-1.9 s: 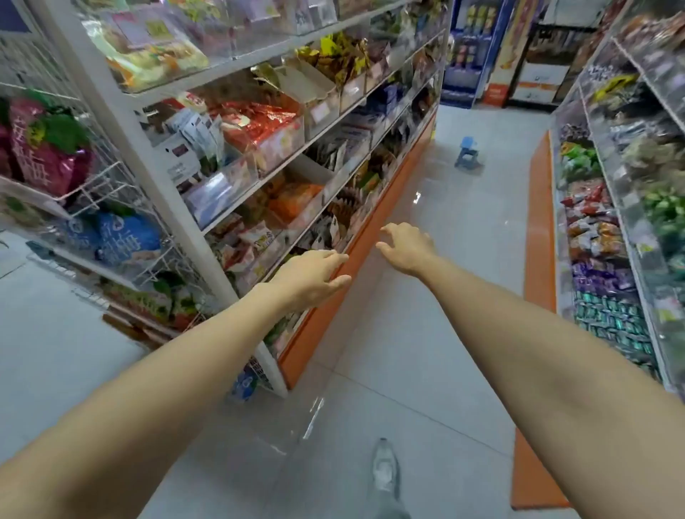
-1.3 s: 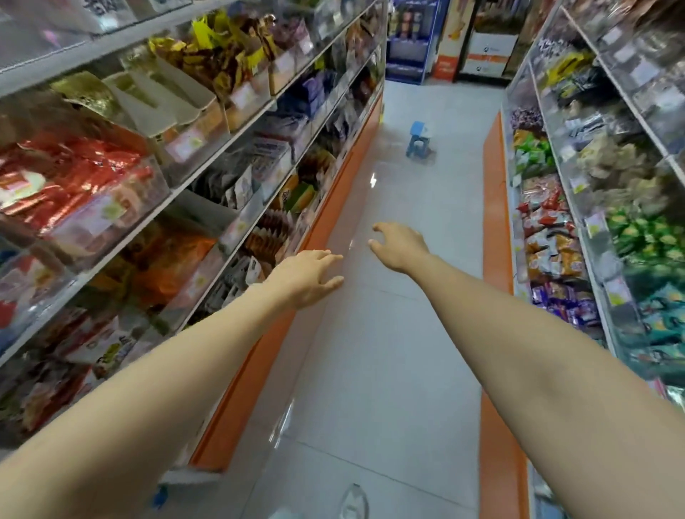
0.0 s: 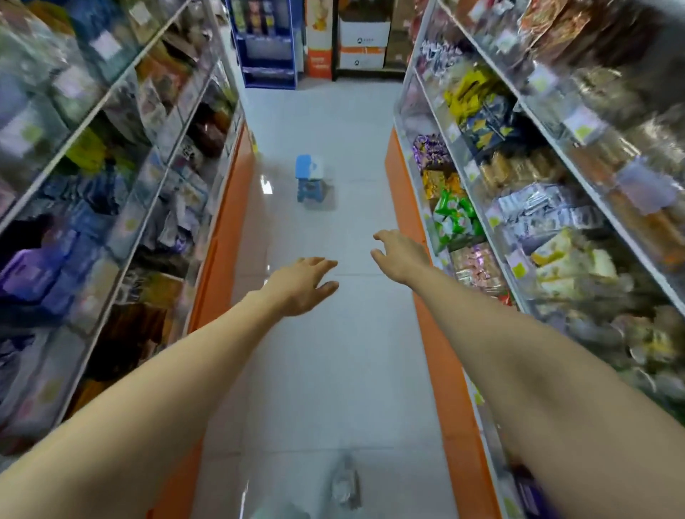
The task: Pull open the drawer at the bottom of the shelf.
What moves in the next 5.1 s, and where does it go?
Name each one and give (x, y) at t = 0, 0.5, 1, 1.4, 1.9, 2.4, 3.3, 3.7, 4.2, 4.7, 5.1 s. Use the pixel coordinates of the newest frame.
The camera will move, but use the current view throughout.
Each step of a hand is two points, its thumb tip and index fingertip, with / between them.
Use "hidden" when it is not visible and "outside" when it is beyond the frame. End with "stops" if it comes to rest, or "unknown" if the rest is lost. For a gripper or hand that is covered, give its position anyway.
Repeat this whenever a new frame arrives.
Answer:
left hand: (337, 280)/(335, 259) (343, 159)/(344, 149) (357, 80)/(358, 75) (366, 51)/(366, 48) (364, 35)/(367, 35) (380, 31)/(382, 31) (396, 56)/(403, 60) (388, 94)/(395, 99) (385, 147)/(395, 149) (387, 161)/(400, 155) (385, 155)/(395, 153)
right hand: (374, 247)/(377, 234) (381, 143)/(383, 139) (386, 74)/(390, 69) (389, 48)/(391, 45) (385, 37)/(389, 37) (396, 39)/(399, 40) (407, 66)/(413, 69) (395, 102)/(402, 106) (392, 154)/(399, 157) (394, 166)/(404, 167) (391, 159)/(397, 165)

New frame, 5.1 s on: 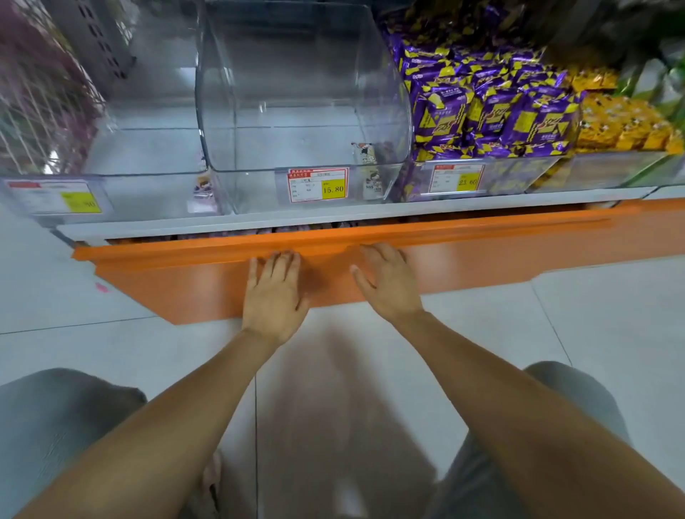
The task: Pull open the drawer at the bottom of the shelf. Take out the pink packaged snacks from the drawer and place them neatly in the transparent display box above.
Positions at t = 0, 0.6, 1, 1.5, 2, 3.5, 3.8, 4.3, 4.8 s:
orange drawer: (348, 268) (356, 275) (367, 290) (377, 311) (384, 297) stops
pink snack packet: hidden hidden hidden hidden hidden (236, 289) (226, 302) stops
pink snack packet: hidden hidden hidden hidden hidden hidden (288, 317) (270, 296) (252, 294)
left hand: (303, 289)/(295, 252) (296, 300)/(287, 262) (300, 356)/(293, 315) (294, 395)/(288, 378) (261, 324)/(260, 296) (241, 285)/(238, 289) (238, 299)/(233, 298) (233, 300)/(219, 295) (236, 301)/(228, 295)
right hand: (354, 264)/(360, 250) (354, 279)/(364, 264) (366, 337)/(375, 310) (374, 356)/(388, 356) (321, 288)/(325, 259) (269, 302)/(258, 285) (280, 333)/(284, 301) (275, 314)/(276, 279) (257, 322)/(255, 283)

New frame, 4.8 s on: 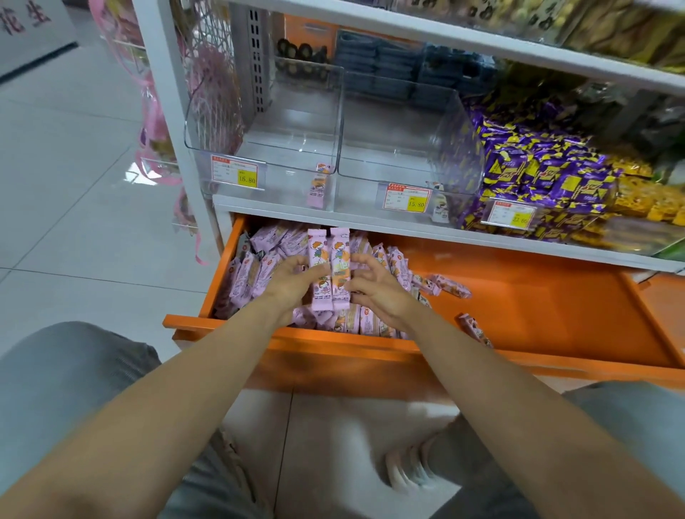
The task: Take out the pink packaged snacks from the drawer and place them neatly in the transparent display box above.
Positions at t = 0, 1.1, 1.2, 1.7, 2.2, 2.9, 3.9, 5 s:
orange drawer: (433, 310) (433, 310) (433, 310) (433, 310) (433, 310) (433, 310) (436, 319) (424, 328)
pink snack packet: (319, 269) (276, 165) (268, 141) (282, 144) (292, 176) (290, 188) (282, 178) (282, 178)
pink snack packet: (340, 268) (300, 174) (291, 150) (301, 148) (310, 180) (309, 191) (299, 181) (299, 181)
left hand: (331, 268)/(320, 266) (295, 178)/(280, 164) (271, 142)/(263, 136) (254, 171)/(261, 149) (253, 180)/(258, 150) (249, 179)/(259, 153) (273, 335)/(271, 297) (302, 289)/(287, 307)
right hand: (341, 289)/(342, 262) (287, 141)/(287, 133) (285, 113)/(284, 109) (285, 121)/(287, 118) (292, 145)/(297, 147) (287, 159)/(299, 161) (304, 326)/(316, 292) (297, 306)/(304, 275)

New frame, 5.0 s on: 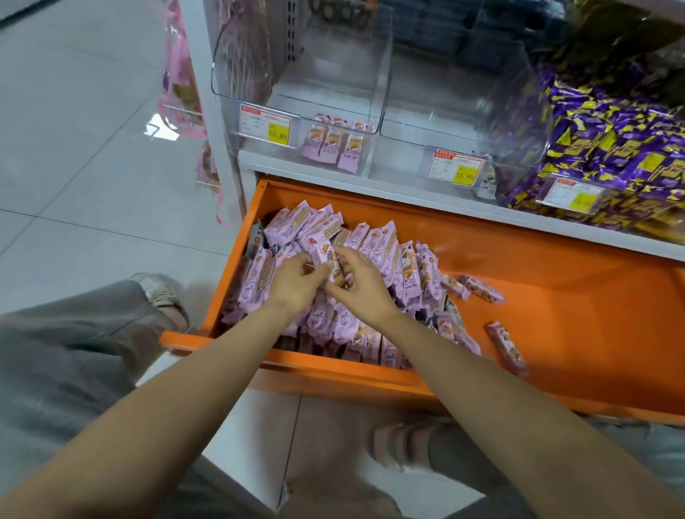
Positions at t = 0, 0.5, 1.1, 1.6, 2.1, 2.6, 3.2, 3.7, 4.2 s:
pink snack packet: (329, 262) (332, 263) (339, 258) (327, 250) (306, 203) (285, 52) (285, 97) (284, 115) (275, 122)
pink snack packet: hidden (373, 262) (370, 244) (348, 247) (329, 216) (311, 75) (303, 108) (302, 126) (296, 131)
left hand: (329, 261)/(313, 278) (329, 249)/(317, 265) (336, 247)/(332, 260) (341, 252)/(338, 238) (325, 211)/(315, 187) (254, 91)/(255, 71) (267, 133)/(262, 95) (266, 132)/(262, 97) (266, 142)/(257, 92)
right hand: (324, 279)/(332, 246) (364, 260)/(374, 251) (370, 254)/(380, 229) (345, 271)/(356, 225) (321, 166)/(320, 167) (326, 21)/(322, 24) (297, 78)/(295, 80) (288, 94)/(297, 100) (289, 75)/(283, 75)

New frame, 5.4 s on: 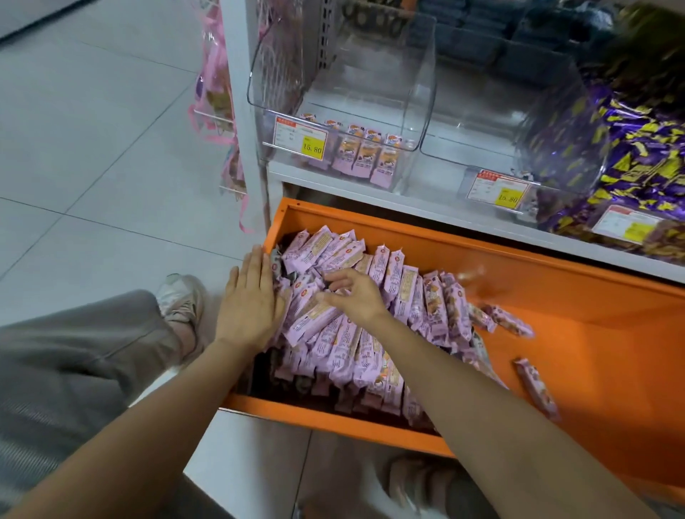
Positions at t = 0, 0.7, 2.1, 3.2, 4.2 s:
pink snack packet: (314, 319) (332, 283) (352, 286) (348, 241) (312, 46)
pink snack packet: hidden (348, 335) (377, 296) (373, 249) (322, 52)
left hand: (286, 287)/(265, 261) (330, 292)/(318, 273) (369, 296)/(352, 285) (360, 262)/(351, 242) (268, 163)/(274, 108)
right hand: (317, 296)/(326, 280) (348, 306)/(357, 313) (378, 268)/(376, 252) (366, 209)/(360, 215) (347, 24)/(344, 37)

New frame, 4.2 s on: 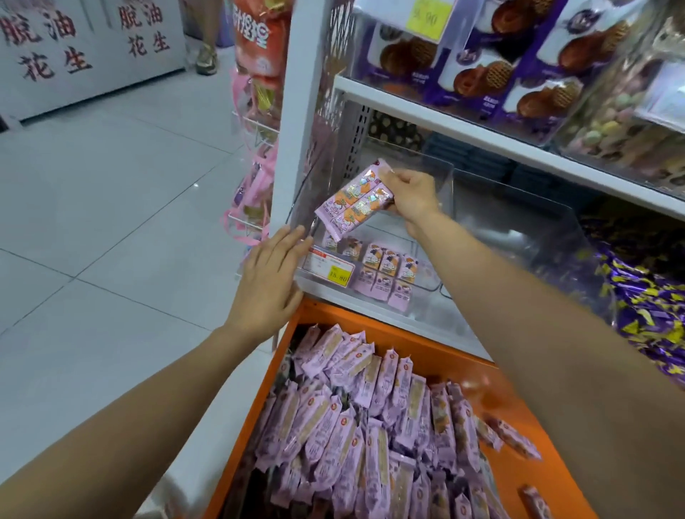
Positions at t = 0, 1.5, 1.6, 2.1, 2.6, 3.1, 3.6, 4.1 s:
pink snack packet: (349, 195) (310, 229) (310, 229) (310, 229) (310, 229) (312, 234) (313, 222) (313, 239)
pink snack packet: (361, 211) (330, 224) (328, 225) (336, 232) (328, 248) stops
right hand: (380, 174)/(375, 181) (332, 224)/(332, 203) (329, 225)/(329, 204) (337, 221)/(340, 204) (321, 222)/(324, 207) (314, 222)/(320, 219) (318, 217)/(322, 197) (316, 232)/(315, 223)

